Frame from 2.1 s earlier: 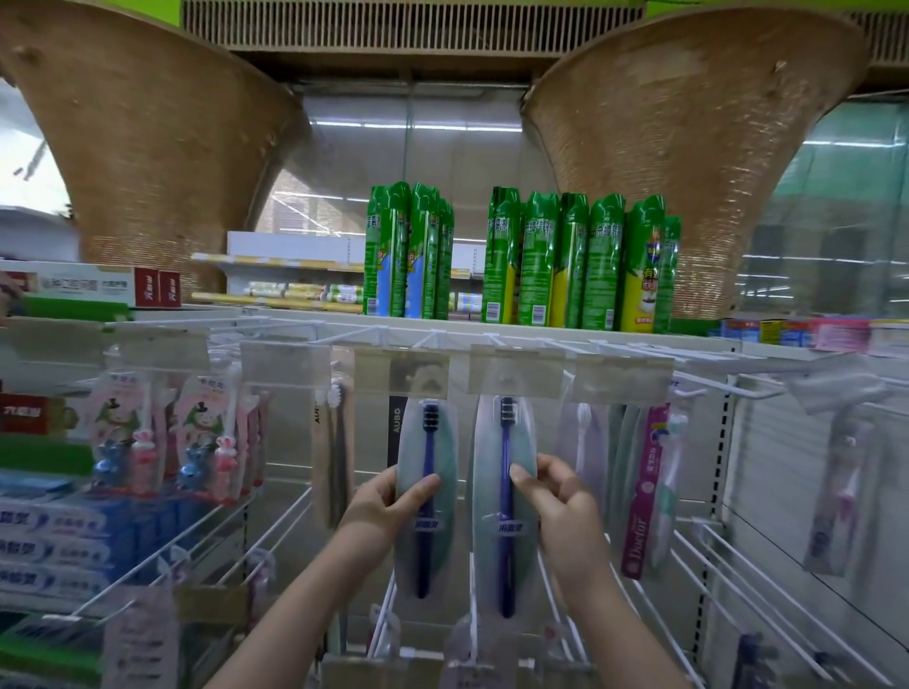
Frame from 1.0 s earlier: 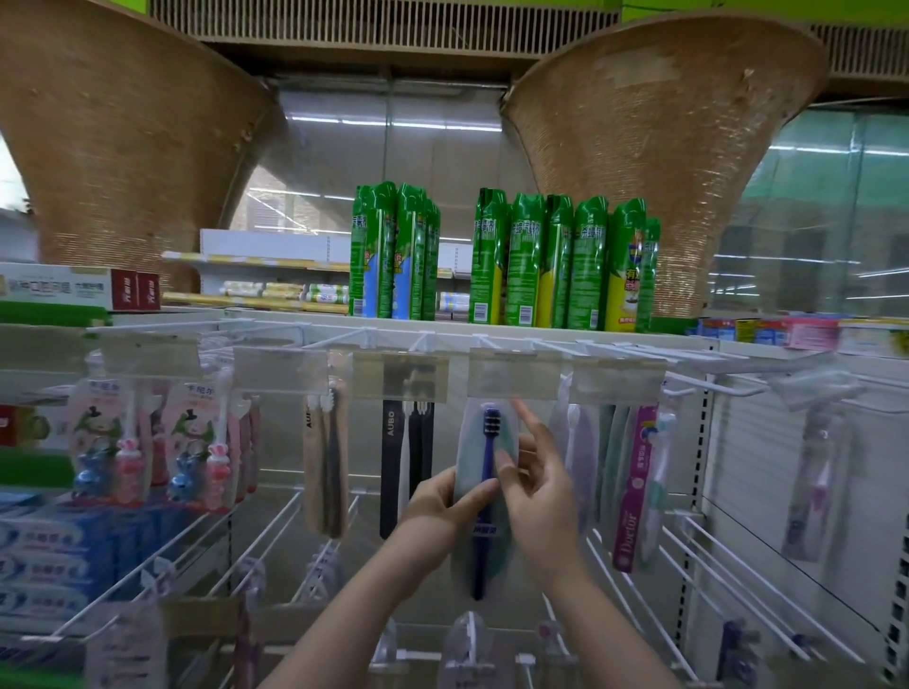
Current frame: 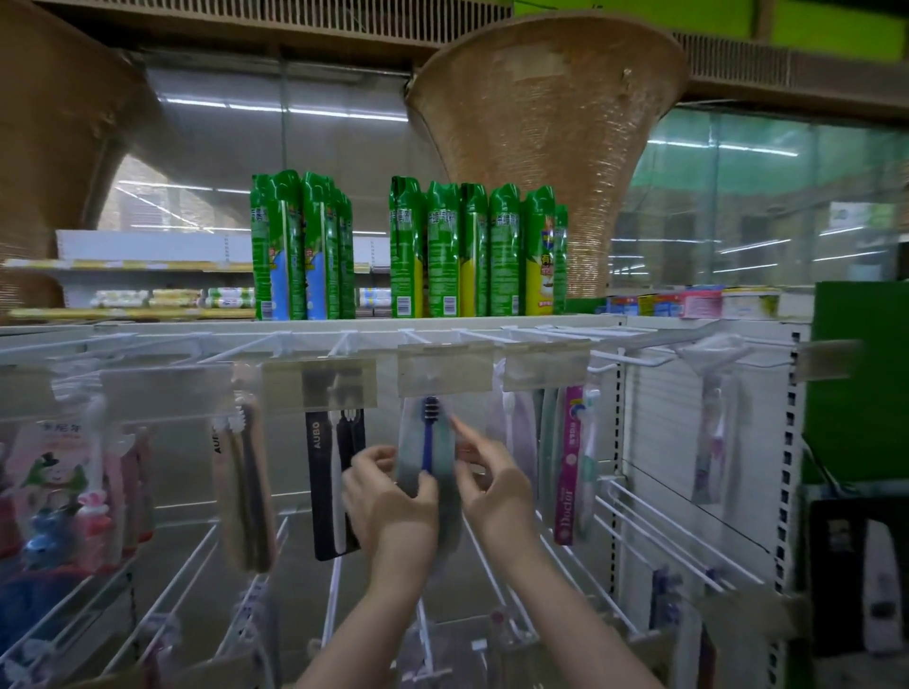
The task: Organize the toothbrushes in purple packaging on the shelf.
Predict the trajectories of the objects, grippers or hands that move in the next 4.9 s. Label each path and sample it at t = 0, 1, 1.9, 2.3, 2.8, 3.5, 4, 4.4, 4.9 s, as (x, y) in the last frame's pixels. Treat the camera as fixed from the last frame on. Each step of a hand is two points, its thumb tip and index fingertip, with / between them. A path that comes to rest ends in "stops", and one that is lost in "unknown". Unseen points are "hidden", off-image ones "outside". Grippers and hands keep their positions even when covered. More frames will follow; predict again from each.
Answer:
purple Doctor pack with green toothbrush: (575, 462) (597, 452) (654, 509) (668, 602) outside outside outside outside outside
lilac three-toothbrush multipack: (423, 682) (423, 682) (423, 682) (423, 682) (423, 682) (423, 682) outside outside outside
left hand: (424, 470)/(395, 452) (584, 452)/(599, 441) (645, 500)/(646, 490) (664, 596)/(661, 578) outside outside outside outside outside
right hand: (452, 462)/(448, 415) (606, 447)/(603, 433) (672, 498)/(651, 476) (694, 590)/(666, 565) outside outside outside outside outside

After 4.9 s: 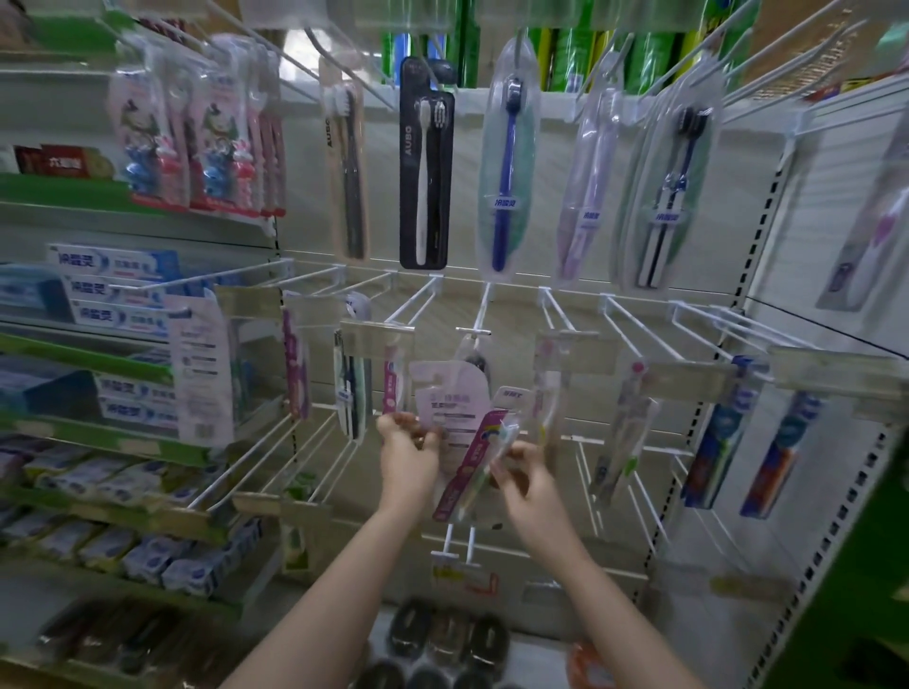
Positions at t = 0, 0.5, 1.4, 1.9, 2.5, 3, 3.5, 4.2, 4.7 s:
purple Doctor pack with green toothbrush: (479, 462) (471, 467) (546, 448) (531, 439) (523, 442) (519, 432) (492, 411) (473, 410) (461, 391)
lilac three-toothbrush multipack: (450, 419) (415, 421) (458, 430) (470, 411) (465, 425) (457, 429) (403, 432) (408, 420) (415, 421)
twin dark toothbrushes in oval pack: (474, 355) (474, 355) (474, 355) hidden hidden (480, 352) (413, 380) (412, 356) (416, 353)
left hand: (431, 430)/(415, 418) (471, 427)/(405, 410) (473, 412)/(460, 420) (481, 405)/(475, 387) (477, 411)/(472, 392) (461, 430)/(460, 392) (397, 440)/(395, 399) (405, 432)/(405, 396) (410, 434)/(415, 398)
right hand: (492, 462)/(491, 457) (468, 477)/(466, 476) (535, 452)/(531, 452) (532, 444)/(532, 447) (526, 447)/(524, 447) (523, 440)/(520, 438) (494, 414)/(491, 421) (482, 399)/(481, 399) (476, 392)/(477, 399)

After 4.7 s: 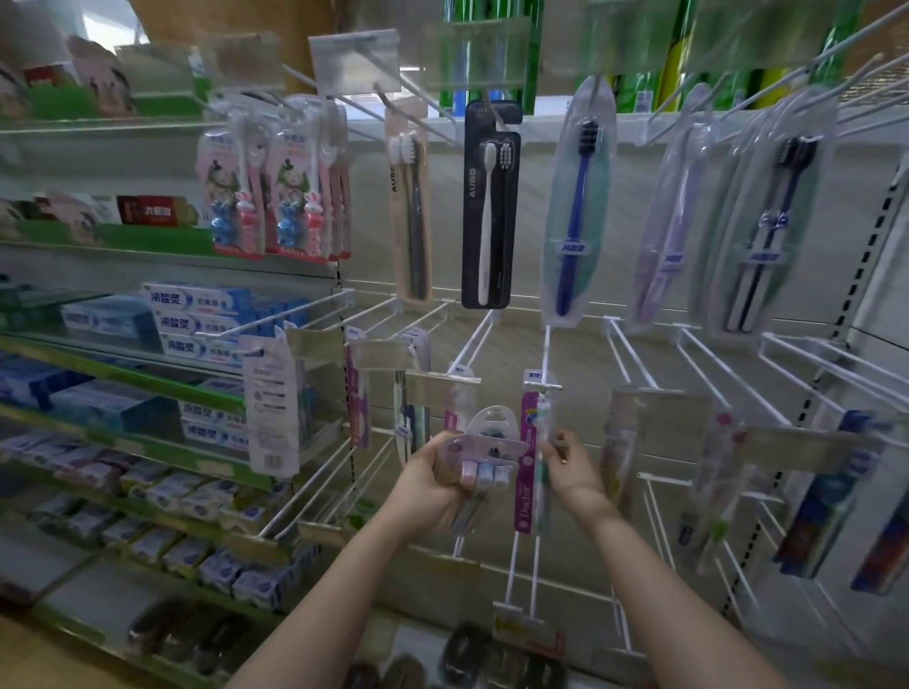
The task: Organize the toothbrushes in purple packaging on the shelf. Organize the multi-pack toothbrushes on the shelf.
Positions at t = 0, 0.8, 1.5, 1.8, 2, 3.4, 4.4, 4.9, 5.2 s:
purple Doctor pack with green toothbrush: (533, 455) (528, 466) (523, 476) stops
lilac three-toothbrush multipack: (480, 476) (552, 450) (699, 398) (740, 391) (745, 373) (658, 301) (697, 319) (517, 375) (335, 396)
twin dark toothbrushes in oval pack: (491, 429) (567, 387) (753, 345) (825, 385) (863, 376) (798, 236) (781, 230) stops
left hand: (475, 487)/(480, 449) (559, 447)/(554, 402) (696, 378)/(674, 337) (739, 369)/(720, 334) (750, 341)/(726, 309) (665, 262)/(639, 245) (708, 273)/(678, 251) (499, 371)/(493, 361) (319, 395)/(323, 387)
right hand: (540, 438)/(540, 443) (585, 445)/(570, 434) (767, 376)/(765, 356) (868, 367)/(852, 349) outside/(903, 329) (847, 208)/(834, 211) (734, 275)/(710, 276) (550, 344)/(541, 343) (369, 375)/(366, 371)

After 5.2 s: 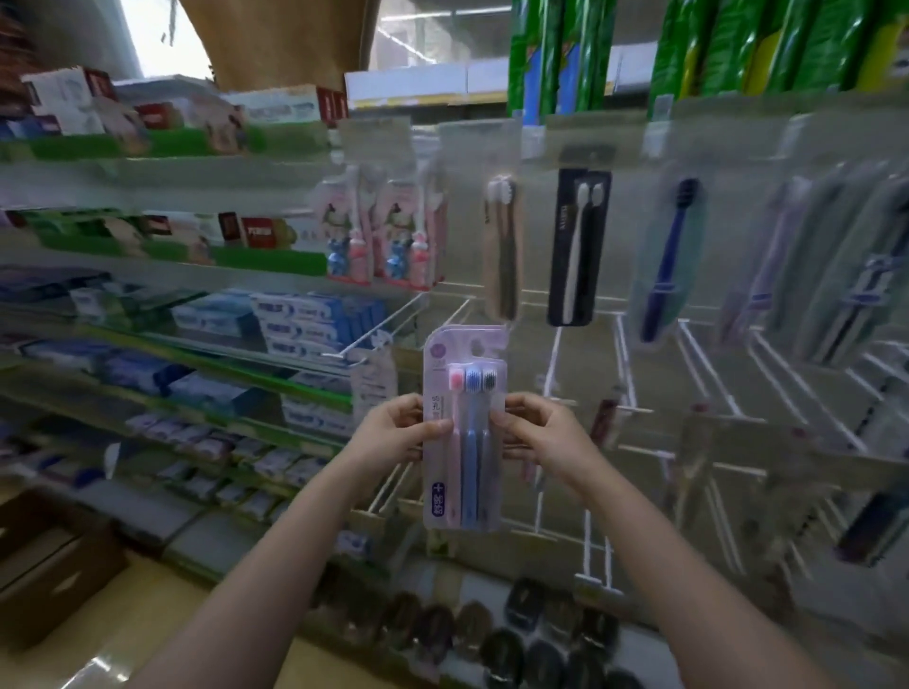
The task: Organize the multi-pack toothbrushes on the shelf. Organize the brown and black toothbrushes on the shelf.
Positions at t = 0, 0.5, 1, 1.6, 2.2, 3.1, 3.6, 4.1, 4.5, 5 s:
lilac three-toothbrush multipack: (464, 428) (375, 488) (387, 557) (373, 582) (374, 547) (382, 538) (382, 538) hidden hidden hidden
left hand: (451, 427)/(450, 417) (367, 479)/(372, 476) (378, 554)/(381, 550) (367, 579)/(368, 573) (367, 538)/(365, 530) (376, 537)/(369, 545) (415, 538)/(413, 549) (419, 427)/(419, 435) (425, 328)/(423, 339) (490, 277)/(481, 265)
right hand: (492, 412)/(487, 406) (395, 473)/(392, 469) (403, 550)/(400, 547) (385, 571)/(383, 562) (383, 529)/(388, 522) (406, 540)/(406, 536) (417, 547)/(410, 544) (422, 436)/(411, 428) (427, 335)/(419, 329) (520, 291)/(521, 283)

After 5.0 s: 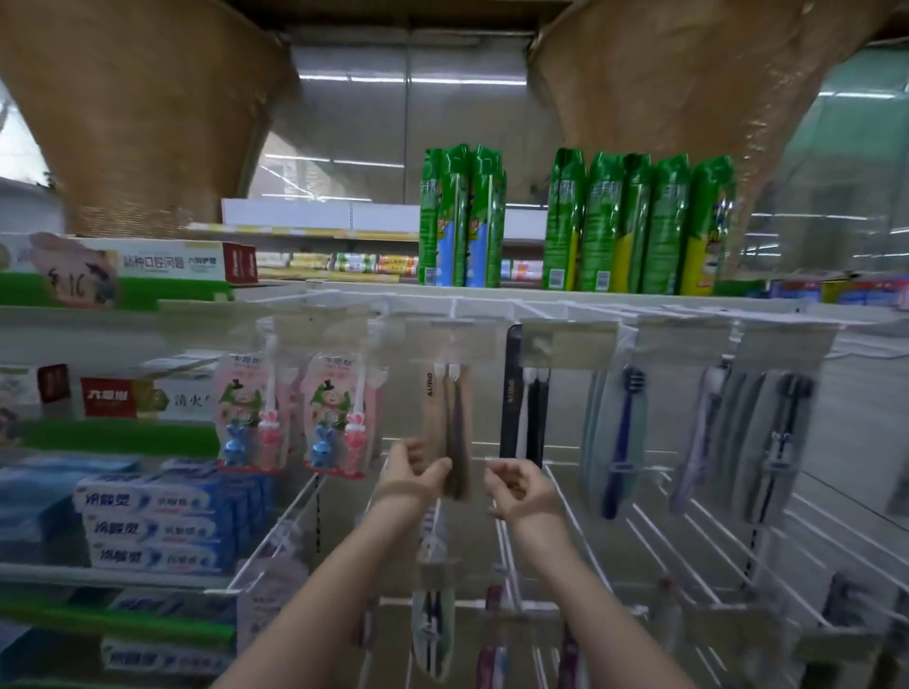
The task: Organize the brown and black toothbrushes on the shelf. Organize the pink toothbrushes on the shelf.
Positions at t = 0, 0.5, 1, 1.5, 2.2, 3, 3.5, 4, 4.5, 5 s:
black twin toothbrush pack: (527, 412) (531, 405) (523, 415) (529, 422) (529, 432) stops
left hand: (448, 460)/(430, 441) (496, 417)/(422, 386) (468, 412)/(421, 396) (492, 434)/(409, 397) (629, 477)/(596, 395) (767, 471)/(745, 401) (854, 473)/(860, 405) outside/(899, 404) outside outside
right hand: (485, 476)/(485, 467) (496, 411)/(566, 382) (512, 408)/(523, 400) (518, 431)/(559, 398) (666, 463)/(721, 407) (759, 430)/(839, 385) (857, 445)/(893, 410) outside outside outside

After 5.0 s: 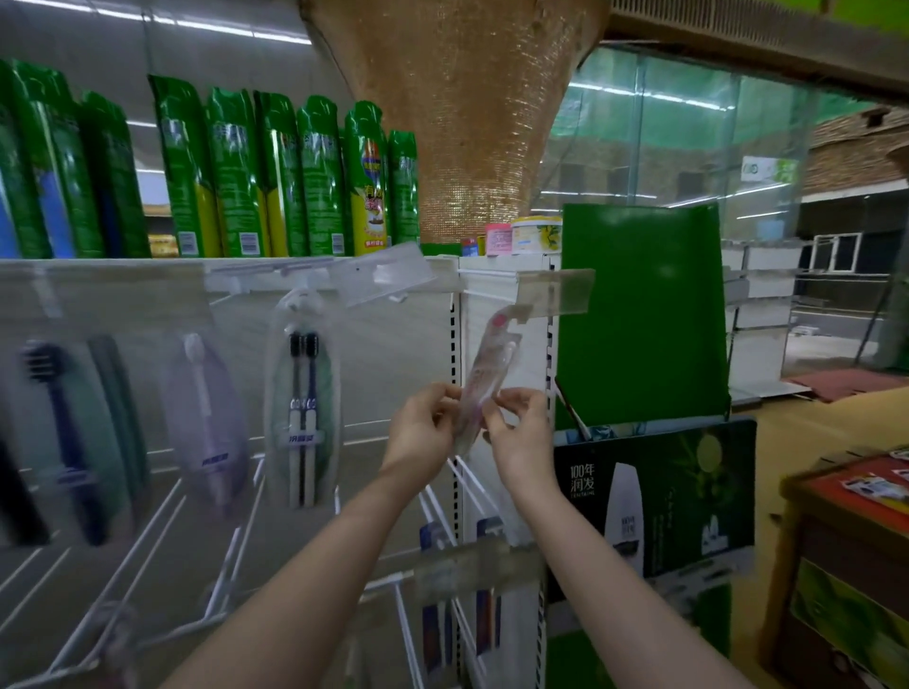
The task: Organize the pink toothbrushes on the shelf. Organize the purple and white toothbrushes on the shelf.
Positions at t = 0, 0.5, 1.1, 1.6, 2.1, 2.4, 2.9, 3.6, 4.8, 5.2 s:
pink toothbrush in clear pack: (484, 381) (385, 403) (219, 476) (92, 566) (62, 647) outside outside outside outside outside
purple Doctor pack with blue toothbrush: hidden hidden hidden hidden hidden outside outside outside (27, 675) (45, 673)
left hand: (449, 412)/(471, 408) (374, 432)/(378, 436) (174, 531)/(184, 526) (26, 637)/(38, 627) outside outside outside outside outside outside
right hand: (486, 398)/(500, 393) (386, 420)/(389, 404) (191, 515)/(227, 475) (27, 624)/(81, 580) outside/(62, 655) outside outside outside outside outside

